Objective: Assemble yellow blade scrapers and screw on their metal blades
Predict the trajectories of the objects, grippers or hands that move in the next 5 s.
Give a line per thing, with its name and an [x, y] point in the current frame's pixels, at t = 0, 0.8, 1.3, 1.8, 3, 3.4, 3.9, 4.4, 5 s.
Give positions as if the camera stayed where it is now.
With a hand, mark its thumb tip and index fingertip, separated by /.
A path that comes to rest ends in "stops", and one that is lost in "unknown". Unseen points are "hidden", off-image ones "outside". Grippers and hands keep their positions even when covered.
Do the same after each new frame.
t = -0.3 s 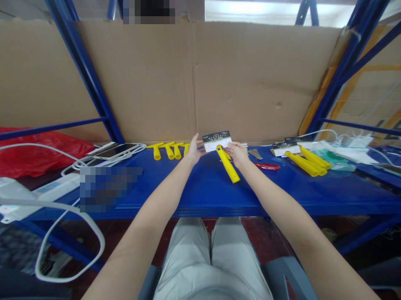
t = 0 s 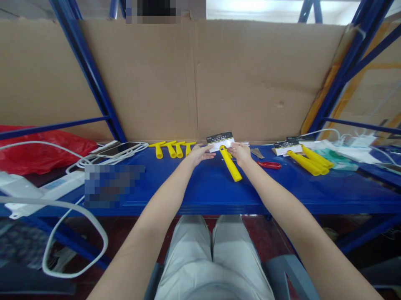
yellow scraper with black and white card sleeve: [226, 155] [222, 155] [229, 144] [304, 142] [300, 149] [309, 154] stops
yellow T-shaped scraper handle: [188, 148] [188, 148] [188, 148] [188, 148] [188, 148] [189, 147] [203, 150] [203, 158] [204, 158]
left hand: [213, 144]/[208, 142] [210, 147]/[201, 140] [210, 139]/[200, 136] [209, 145]/[203, 140] [217, 157]/[220, 158] [196, 150]/[193, 144] [200, 155]/[199, 149] [201, 164]/[202, 159] [206, 160]/[207, 151]
right hand: [230, 143]/[232, 143] [216, 156]/[219, 148] [225, 149]/[221, 141] [297, 144]/[295, 139] [277, 147]/[277, 147] [265, 147]/[263, 146] [264, 148]/[261, 146] [263, 149]/[260, 148] [261, 149]/[258, 149]

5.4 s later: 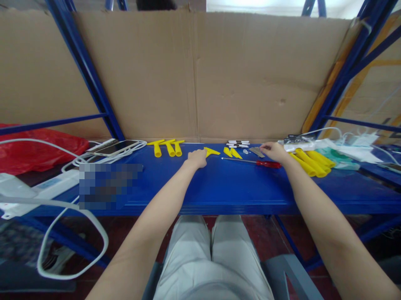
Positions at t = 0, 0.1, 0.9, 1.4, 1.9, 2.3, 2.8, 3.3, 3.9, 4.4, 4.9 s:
red-handled screwdriver: [261, 163] [261, 163] [262, 164] [272, 164] [276, 164] stops
flat metal scraper blade: [258, 152] [258, 152] [258, 152] [258, 152] [258, 152] [257, 152] [257, 150] [251, 152] [244, 157] [235, 153] [221, 151]
left hand: [204, 160]/[206, 153] [203, 161]/[205, 153] [201, 166]/[203, 153] [211, 163]/[212, 156] [214, 164]/[215, 159] stops
right hand: [260, 149]/[258, 149] [260, 149]/[257, 150] [250, 164]/[251, 163] [264, 163]/[267, 164] [262, 156]/[264, 158] [259, 155]/[264, 157] [263, 151]/[264, 153] [254, 141]/[257, 145] [246, 144]/[248, 147] [231, 159]/[234, 162] [225, 153]/[226, 157]

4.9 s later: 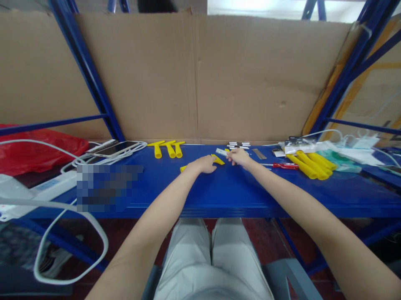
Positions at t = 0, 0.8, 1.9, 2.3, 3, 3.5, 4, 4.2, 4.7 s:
yellow T-shaped scraper handle: [203, 163] [212, 159] [211, 161] [211, 159] [213, 162] [216, 163] [215, 163] [215, 163] [213, 159]
flat metal scraper blade: [222, 152] [230, 153] [230, 156] [229, 154] [235, 160] [239, 160] [237, 159] [237, 159] [234, 155]
left hand: [215, 167]/[217, 161] [216, 160]/[223, 151] [219, 161]/[229, 155] [222, 159]/[229, 154] [226, 163]/[233, 160] [229, 162]/[237, 159] [228, 163]/[236, 159] [228, 162]/[236, 159] [225, 158]/[232, 155]
right hand: [226, 154]/[227, 159] [226, 155]/[231, 158] [225, 158]/[229, 163] [226, 159]/[230, 161] [232, 155]/[232, 153] [230, 149]/[237, 151] [230, 150]/[236, 151] [230, 150]/[236, 151] [230, 150]/[231, 152]

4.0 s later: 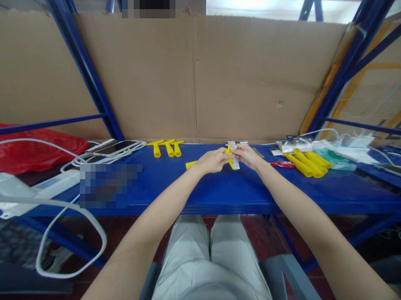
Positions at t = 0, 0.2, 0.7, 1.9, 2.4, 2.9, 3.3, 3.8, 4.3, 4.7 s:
yellow T-shaped scraper handle: [214, 162] [213, 162] [211, 158] [202, 161] [201, 160] [204, 160] [204, 160] [205, 162] stops
flat metal scraper blade: [235, 157] [234, 157] [231, 153] [217, 156] [217, 155] [221, 155] [220, 154] [224, 159] [222, 164] [222, 163]
yellow plastic clamp plate: hidden hidden hidden hidden [235, 155] [234, 154] [235, 154] [243, 144] [234, 162] [232, 159]
left hand: [226, 161]/[234, 157] [226, 161]/[234, 158] [223, 157]/[230, 154] [212, 159]/[218, 156] [212, 158]/[217, 154] [215, 160]/[220, 154] [215, 158]/[220, 153] [216, 162]/[221, 158] [216, 165]/[220, 163] [215, 166]/[219, 164]
right hand: [228, 149]/[234, 150] [228, 149]/[234, 150] [228, 149]/[229, 151] [231, 153]/[232, 153] [240, 149]/[237, 150] [236, 157]/[238, 159] [240, 156]/[240, 156] [248, 139]/[247, 141] [232, 158]/[231, 156] [231, 155]/[230, 155]

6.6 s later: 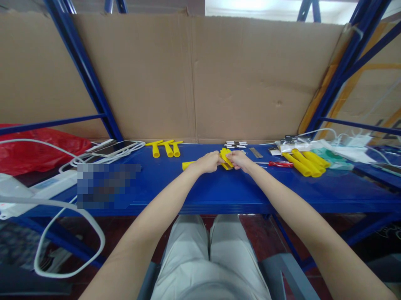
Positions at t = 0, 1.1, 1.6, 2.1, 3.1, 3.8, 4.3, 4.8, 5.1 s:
left hand: [219, 163]/[225, 165] [217, 166]/[220, 169] [217, 167]/[220, 161] [217, 166]/[219, 165] [218, 157]/[222, 153] [218, 162]/[222, 157] [219, 164]/[223, 159] stops
right hand: [224, 156]/[228, 157] [222, 164]/[224, 170] [222, 164]/[222, 170] [224, 163]/[222, 169] [224, 157]/[224, 159] [249, 156]/[243, 152] [246, 155]/[241, 153] [242, 155]/[238, 157] [242, 157]/[240, 159]

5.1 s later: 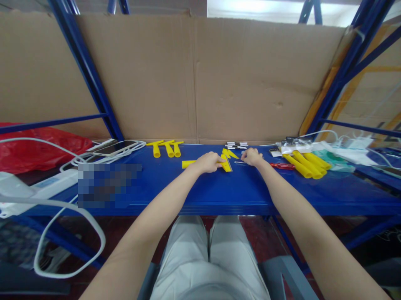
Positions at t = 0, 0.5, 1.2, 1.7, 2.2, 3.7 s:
yellow T-shaped scraper handle: [209, 163] [210, 163] [212, 162] [212, 163] [209, 159] [202, 152]
yellow plastic clamp plate: [226, 163] [227, 162] [229, 164] [229, 164] [226, 154] [218, 142]
small silver screw: [242, 157] [230, 152] [228, 156] [228, 156] hidden hidden
left hand: [220, 166]/[225, 161] [221, 165]/[226, 162] [223, 166]/[228, 164] [223, 165]/[228, 164] [219, 157]/[225, 156] [214, 146]/[219, 140]
right hand: [242, 158]/[240, 160] [232, 153]/[231, 154] [228, 155]/[228, 157] [228, 154]/[228, 150] [224, 157]/[222, 158] [226, 152]/[227, 155]

